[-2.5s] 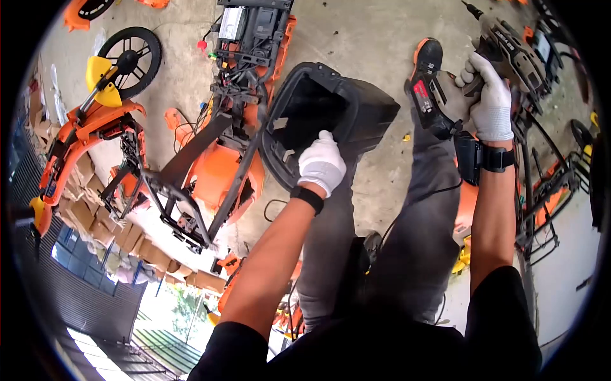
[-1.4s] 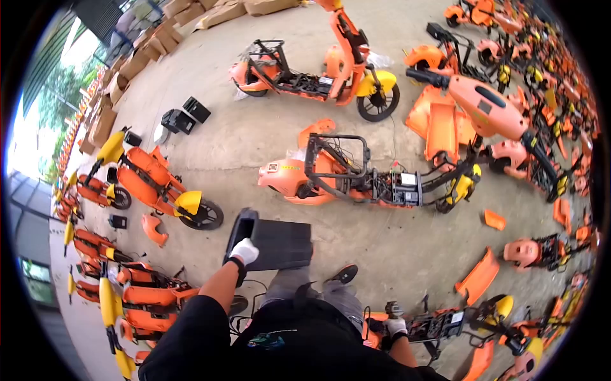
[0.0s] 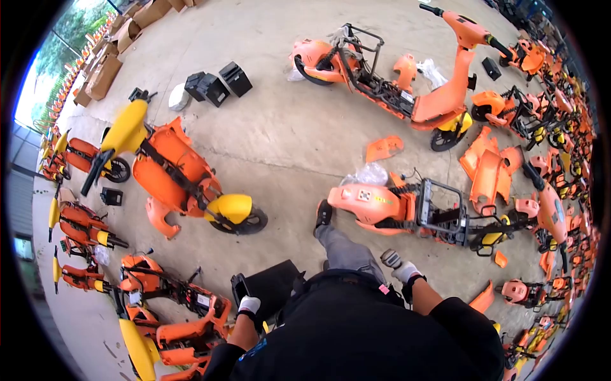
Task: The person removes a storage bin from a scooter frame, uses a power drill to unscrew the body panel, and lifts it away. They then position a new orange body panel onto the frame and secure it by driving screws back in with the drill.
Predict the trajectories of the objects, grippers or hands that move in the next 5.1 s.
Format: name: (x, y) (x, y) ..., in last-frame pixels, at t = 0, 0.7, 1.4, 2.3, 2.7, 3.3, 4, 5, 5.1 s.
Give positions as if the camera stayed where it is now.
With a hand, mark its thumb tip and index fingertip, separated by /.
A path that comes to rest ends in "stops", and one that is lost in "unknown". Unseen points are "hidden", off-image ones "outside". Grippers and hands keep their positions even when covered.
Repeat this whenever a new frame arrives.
black plastic storage bin: (267, 289) (244, 198) (230, 141) (215, 107) (216, 47) (235, 4) outside outside outside
cordless power drill: (392, 260) (387, 192) (360, 104) (310, 36) (311, 16) (285, 15) (320, 3) outside (321, 8)
left hand: (251, 301)/(250, 301) (236, 212)/(237, 211) (228, 146)/(227, 151) (214, 115)/(215, 119) (207, 50)/(208, 53) (230, 2)/(229, 4) outside outside outside
right hand: (393, 271)/(394, 268) (382, 202)/(384, 204) (354, 112)/(356, 114) (309, 37)/(312, 40) (307, 17)/(310, 19) (277, 15)/(276, 16) (315, 0)/(315, 3) outside (319, 4)/(317, 6)

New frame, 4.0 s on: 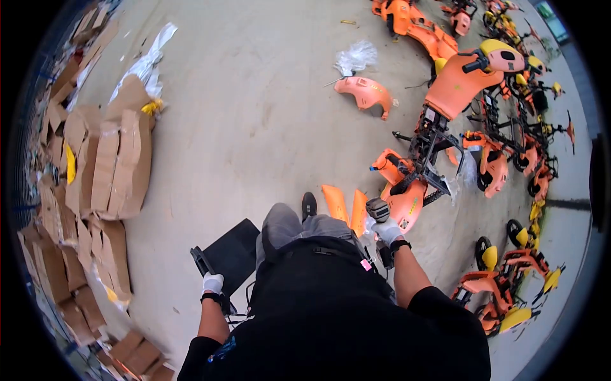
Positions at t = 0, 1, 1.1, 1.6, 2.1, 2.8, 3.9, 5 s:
black plastic storage bin: (227, 254) (223, 121) (230, 117) (274, 90) (292, 62) (281, 82) (292, 61) (419, 43)
cordless power drill: (378, 211) (361, 210) (366, 209) (411, 162) (413, 147) (422, 127) (420, 116) (409, 150)
left hand: (218, 274)/(215, 270) (211, 122)/(209, 120) (216, 115)/(214, 115) (254, 86)/(254, 88) (286, 60)/(282, 61) (271, 81)/(267, 85) (283, 58)/(279, 60) (413, 35)/(414, 37)
right hand: (372, 222)/(374, 221) (348, 215)/(346, 219) (354, 211)/(353, 216) (399, 161)/(401, 167) (401, 147)/(403, 151) (411, 127)/(411, 130) (411, 117)/(412, 120) (399, 142)/(398, 145)

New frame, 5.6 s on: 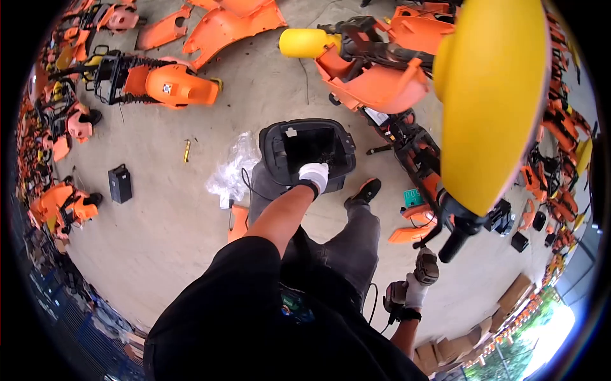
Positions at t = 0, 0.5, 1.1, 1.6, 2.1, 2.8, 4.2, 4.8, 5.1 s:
black plastic storage bin: (307, 154) (317, 172) (324, 170) (344, 183) (343, 182) hidden hidden hidden hidden
cordless power drill: (425, 270) (422, 216) (386, 133) (376, 123) (373, 123) (375, 122) (353, 131) (375, 146) (376, 133)
left hand: (322, 168)/(320, 168) (326, 191)/(326, 190) (345, 185)/(346, 181) (343, 179)/(344, 175) (343, 176)/(343, 172) (336, 183)/(336, 177) (329, 98)/(322, 90) (345, 86)/(337, 83) (341, 78)/(336, 66)
right hand: (409, 272)/(413, 272) (408, 219)/(421, 213) (375, 143)/(383, 133) (371, 136)/(379, 125) (367, 135)/(375, 123) (369, 135)/(372, 123) (361, 143)/(361, 133) (378, 157)/(378, 151) (381, 147)/(382, 141)

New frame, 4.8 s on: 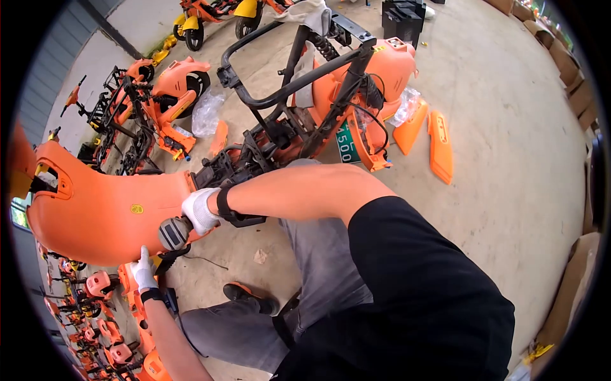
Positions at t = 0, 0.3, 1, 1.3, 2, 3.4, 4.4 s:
cordless power drill: (176, 232) (177, 222) (191, 192) (191, 193) (188, 205) (187, 212) (181, 210)
right hand: (203, 228)/(201, 224) (208, 214)/(207, 210) (206, 206)/(210, 200) (205, 204)/(204, 200) (201, 212)/(201, 208) (197, 216)/(195, 212) (195, 212)/(197, 209)

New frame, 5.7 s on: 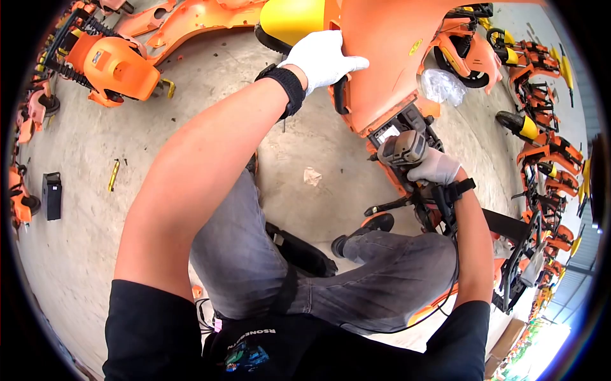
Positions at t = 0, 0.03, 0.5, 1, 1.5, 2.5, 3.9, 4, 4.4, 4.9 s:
cordless power drill: (403, 150) (402, 152) (383, 171) (398, 185) (427, 204) (424, 204) (453, 96) (449, 90) (445, 88) (444, 85)
left hand: (367, 61)/(344, 49) (367, 61)/(344, 50) (355, 69)/(335, 73) (362, 135)/(364, 133) (378, 134)/(376, 132) (331, 170)/(332, 167) (376, 45)/(335, 35) (373, 44)/(333, 36) (373, 45)/(333, 43) (367, 43)/(333, 42)
right hand: (411, 173)/(409, 167) (410, 174)/(408, 168) (400, 189)/(400, 183) (407, 198)/(405, 184) (431, 221)/(432, 205) (430, 223)/(430, 203) (446, 116)/(449, 118) (443, 109)/(447, 113) (440, 106)/(445, 111) (440, 104)/(447, 110)

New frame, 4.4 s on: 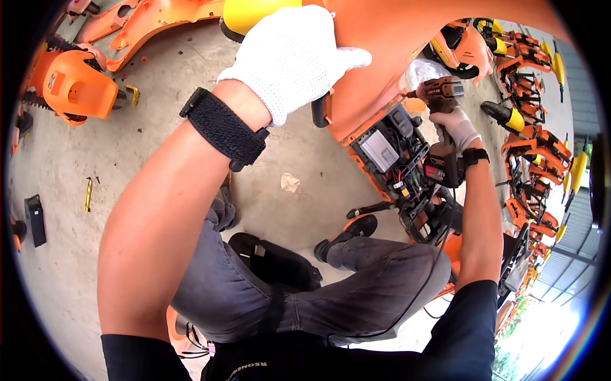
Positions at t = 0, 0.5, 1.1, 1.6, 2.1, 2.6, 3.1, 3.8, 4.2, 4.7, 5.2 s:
cordless power drill: (440, 93) (440, 91) (439, 87) (436, 81) (437, 78) (437, 79) (439, 82) (398, 181) (299, 169) (295, 171) (320, 176)
left hand: (368, 58)/(313, 53) (360, 55)/(312, 52) (352, 56)/(307, 38) (349, 56)/(308, 34) (353, 58)/(310, 41) (359, 56)/(315, 50) (360, 55)/(315, 50) (365, 64)/(314, 50) (362, 51)/(324, 45) (368, 50)/(336, 42) (379, 59)/(360, 37)
right hand: (433, 114)/(439, 119) (433, 112)/(440, 119) (451, 106)/(448, 95) (447, 104)/(451, 103) (447, 101)/(453, 101) (446, 103)/(448, 99) (449, 105)/(449, 98) (406, 206)/(396, 182) (297, 183)/(297, 167) (289, 181)/(295, 172) (306, 191)/(310, 176)

